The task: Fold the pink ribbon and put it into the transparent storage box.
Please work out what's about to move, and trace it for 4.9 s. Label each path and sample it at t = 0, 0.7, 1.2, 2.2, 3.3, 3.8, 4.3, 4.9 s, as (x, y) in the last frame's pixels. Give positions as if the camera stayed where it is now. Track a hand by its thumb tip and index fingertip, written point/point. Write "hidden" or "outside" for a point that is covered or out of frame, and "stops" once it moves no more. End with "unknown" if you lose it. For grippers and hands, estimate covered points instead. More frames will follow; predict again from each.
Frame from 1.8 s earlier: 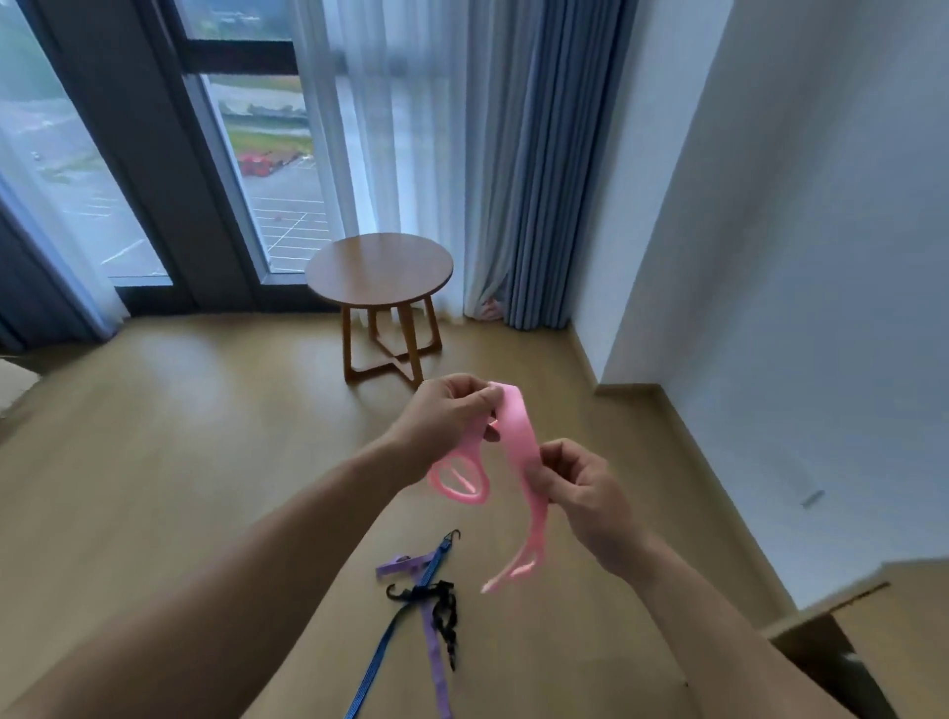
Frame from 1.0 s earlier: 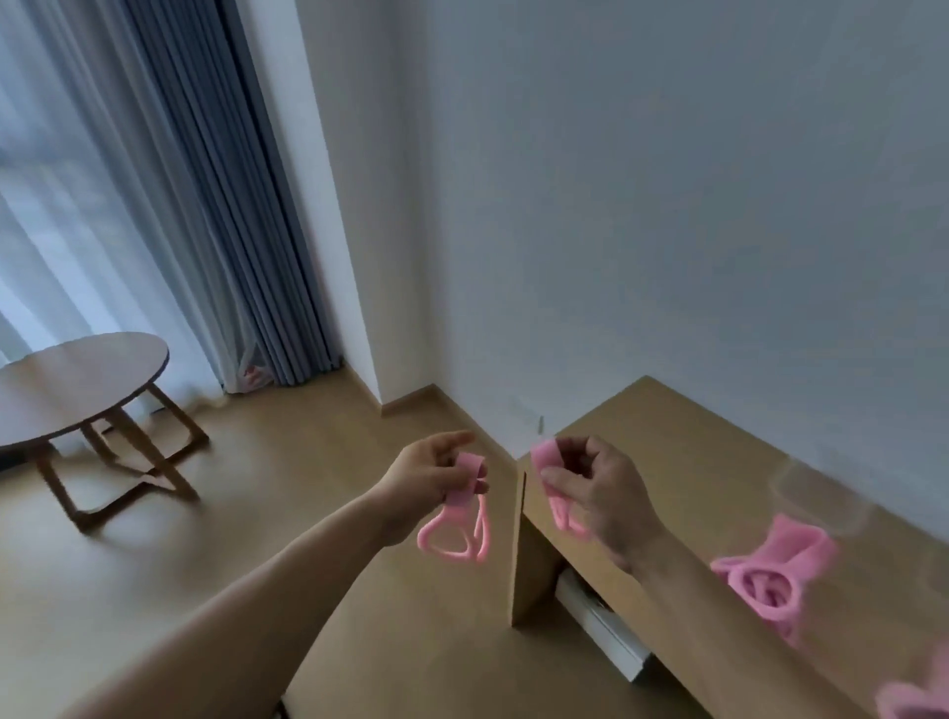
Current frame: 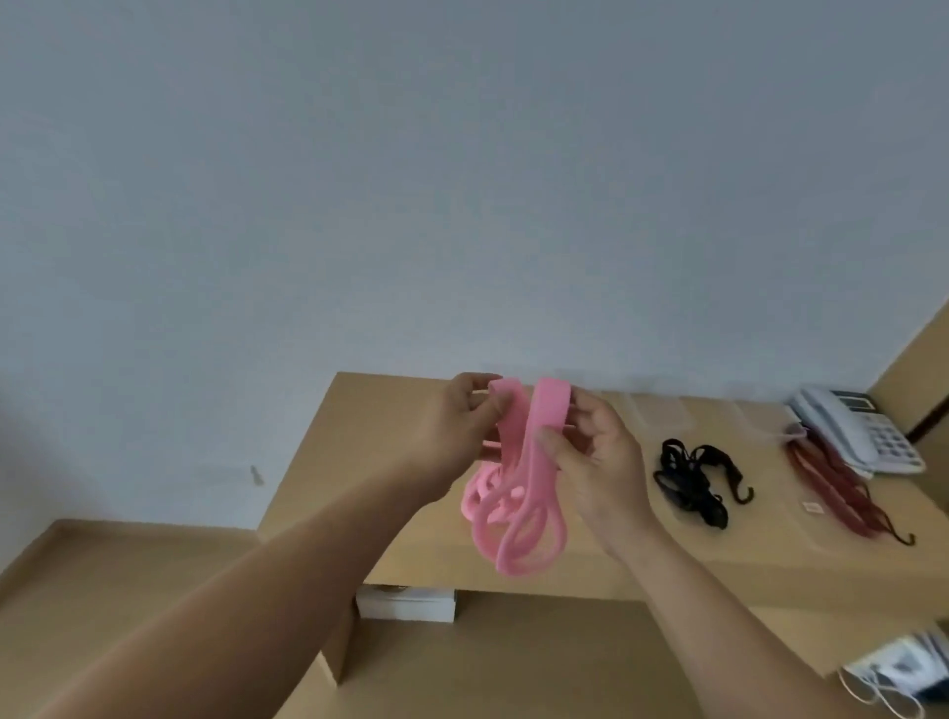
pink ribbon with loop handles: (510, 452) (592, 443) (600, 450) (594, 471) hidden hidden hidden hidden
pink ribbon with loop handles: (540, 477) (608, 471) (609, 469) (596, 484) hidden hidden hidden hidden
left hand: (505, 389)/(504, 390) (580, 415)/(591, 430) (611, 462)/(597, 455) (573, 473)/(560, 454) unknown
right hand: (537, 431)/(548, 393) (607, 430)/(620, 409) (608, 450)/(615, 428) (605, 452)/(613, 463) outside outside outside outside

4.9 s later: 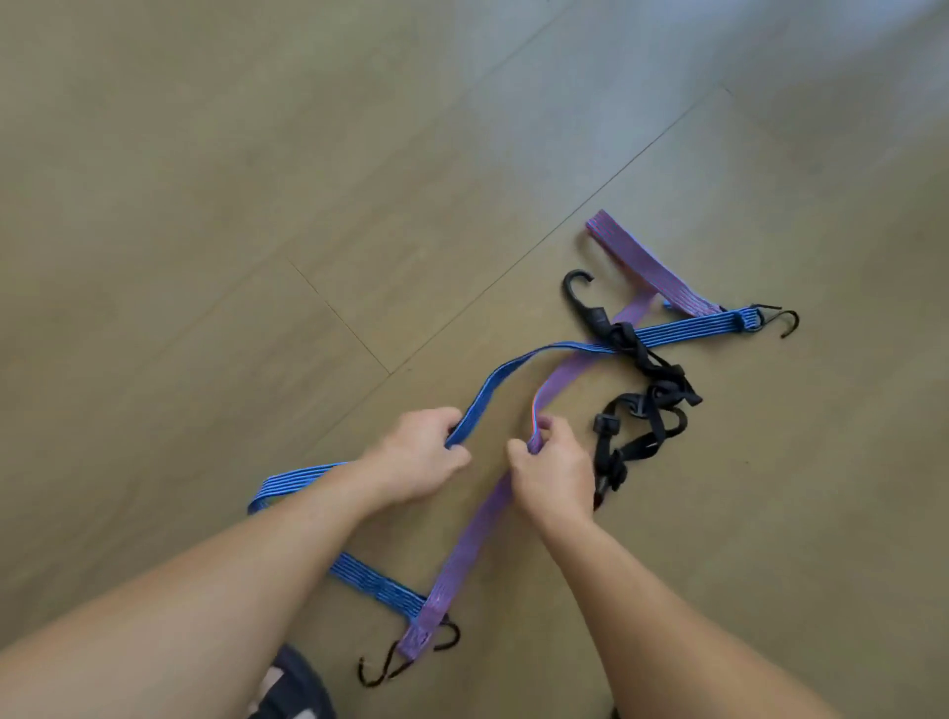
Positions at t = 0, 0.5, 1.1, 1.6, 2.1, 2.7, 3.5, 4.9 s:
blue striped bungee strap: (467, 422) (591, 357) hidden hidden hidden hidden hidden hidden

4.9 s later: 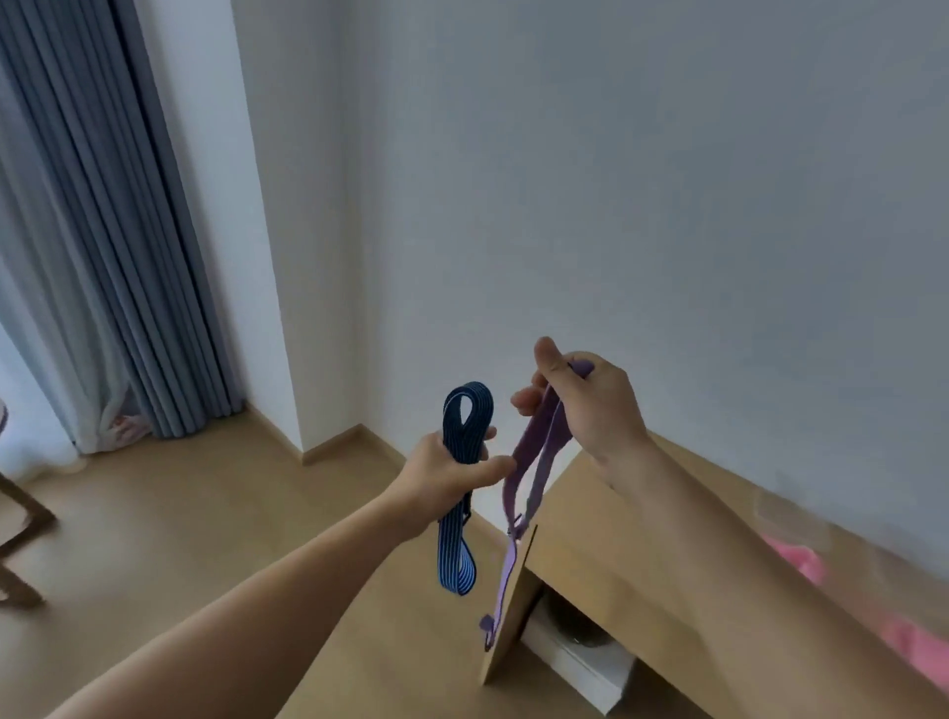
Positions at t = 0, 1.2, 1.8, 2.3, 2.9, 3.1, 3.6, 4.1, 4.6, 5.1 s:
blue striped bungee strap: (461, 482) outside outside outside outside outside outside outside outside hidden
purple bungee strap: (540, 445) outside outside outside outside outside outside outside outside hidden
left hand: (512, 465)/(492, 463) outside outside outside outside outside outside outside outside outside/(946, 686)
right hand: (542, 336)/(535, 379) outside outside outside outside outside outside outside outside outside

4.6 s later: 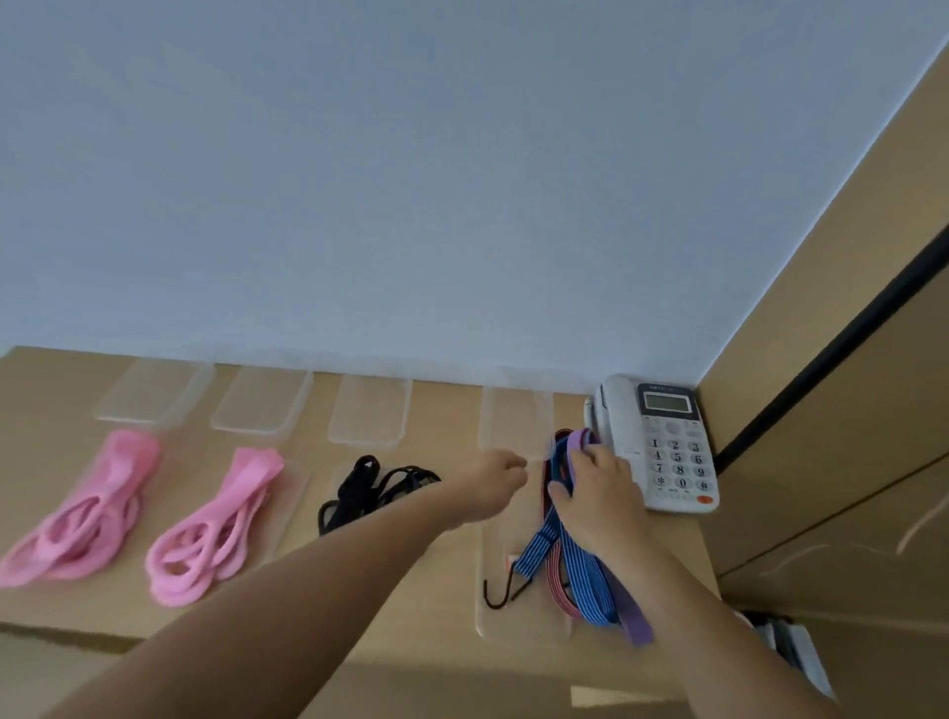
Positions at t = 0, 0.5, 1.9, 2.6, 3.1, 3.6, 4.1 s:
left hand: (521, 471)/(524, 466) outside unknown
right hand: (552, 477)/(567, 454) outside/(35, 545) outside outside outside outside unknown

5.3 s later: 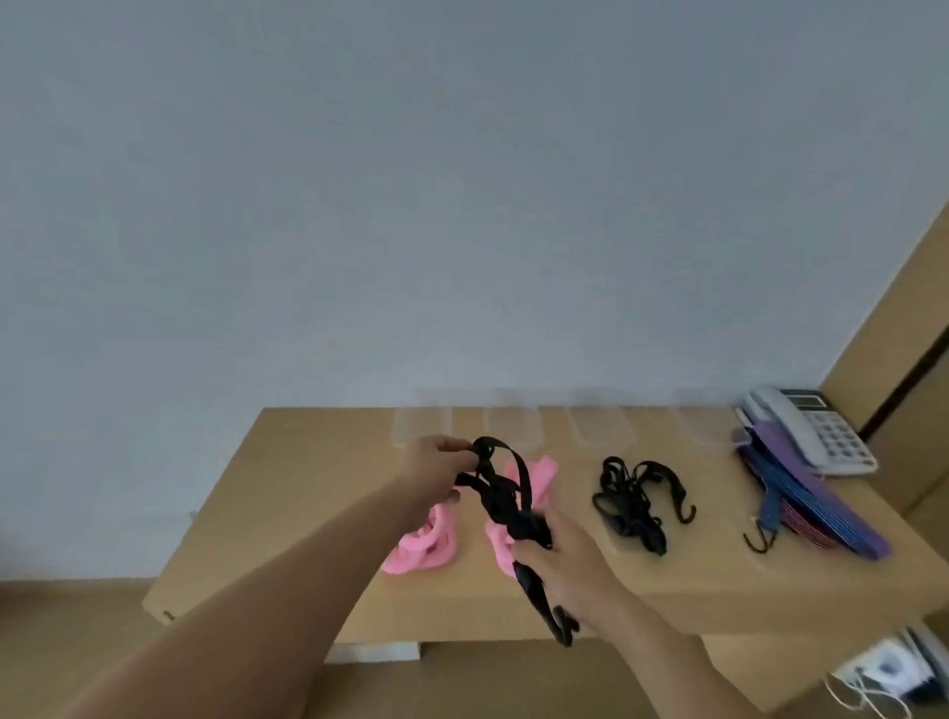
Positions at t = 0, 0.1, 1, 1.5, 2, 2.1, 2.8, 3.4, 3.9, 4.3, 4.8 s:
pink ribbon with loop handles: (426, 541) (426, 541) (426, 541) (426, 541) (426, 541) (426, 541) (424, 518) (409, 425) (423, 391) (410, 366) (414, 370)
black bungee strap with hooks: (512, 511) (550, 516) (661, 496) (660, 488) (658, 465) stops
left hand: (471, 464)/(474, 455) (513, 468)/(518, 466) (644, 473)/(643, 461) (610, 451)/(605, 437) (448, 443)/(437, 420) (419, 446)/(408, 424) (405, 478)/(413, 465) (403, 339)/(411, 347) (416, 309)/(419, 324) (391, 266)/(400, 300) (401, 297)/(402, 302)
right hand: (514, 546)/(511, 538) (549, 545)/(548, 538) (663, 505)/(665, 496) (638, 476)/(649, 452) (486, 443)/(484, 421) (456, 449)/(452, 430) (420, 506)/(416, 512) (427, 335)/(422, 332) (434, 281)/(429, 312) (401, 273)/(398, 270) (412, 290)/(409, 298)

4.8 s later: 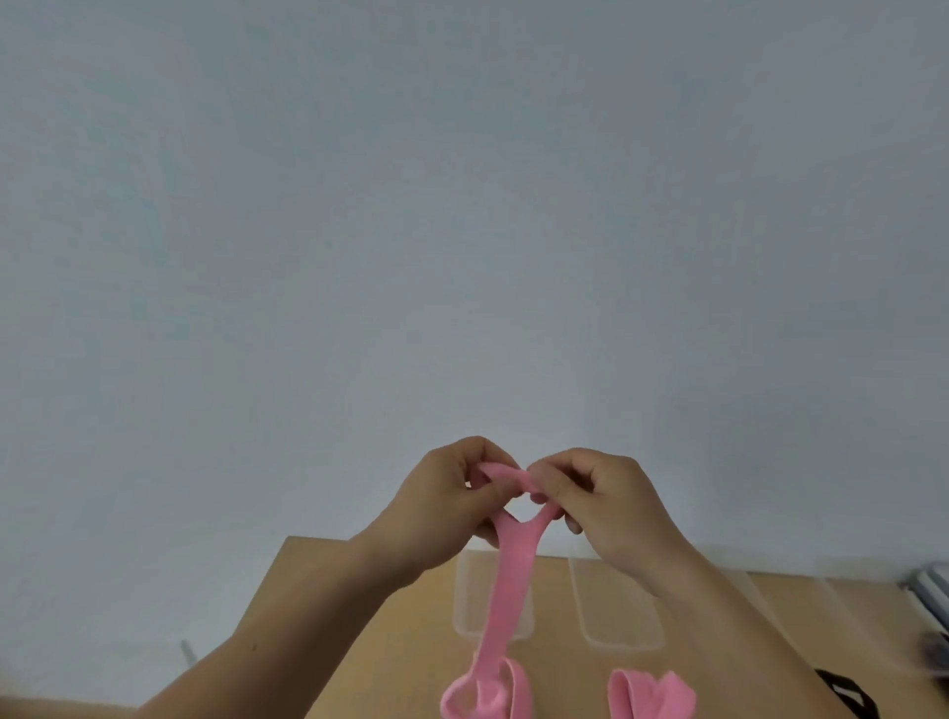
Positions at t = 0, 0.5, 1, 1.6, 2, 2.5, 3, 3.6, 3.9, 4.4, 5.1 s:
pink ribbon with loop handles: (513, 571) (516, 581) (477, 582) (503, 566) (484, 579) (485, 553) (488, 586) (475, 583) (488, 562) (480, 575) (487, 578)
left hand: (515, 479)/(513, 482) (495, 503)/(506, 510) (484, 499)/(495, 500) (498, 498)/(481, 510) (482, 496)/(476, 506) (483, 506)/(473, 493) (495, 505)/(489, 507) (479, 524)/(477, 503) (478, 518)/(472, 497) (480, 517)/(476, 507) (486, 532)/(478, 508)
right hand: (532, 468)/(527, 482) (514, 486)/(508, 488) (497, 498)/(496, 492) (507, 499)/(503, 483) (499, 506)/(487, 500) (494, 500)/(489, 492) (499, 514)/(495, 498) (492, 504)/(487, 486) (490, 505)/(492, 493) (491, 523)/(490, 497) (486, 516)/(491, 497)

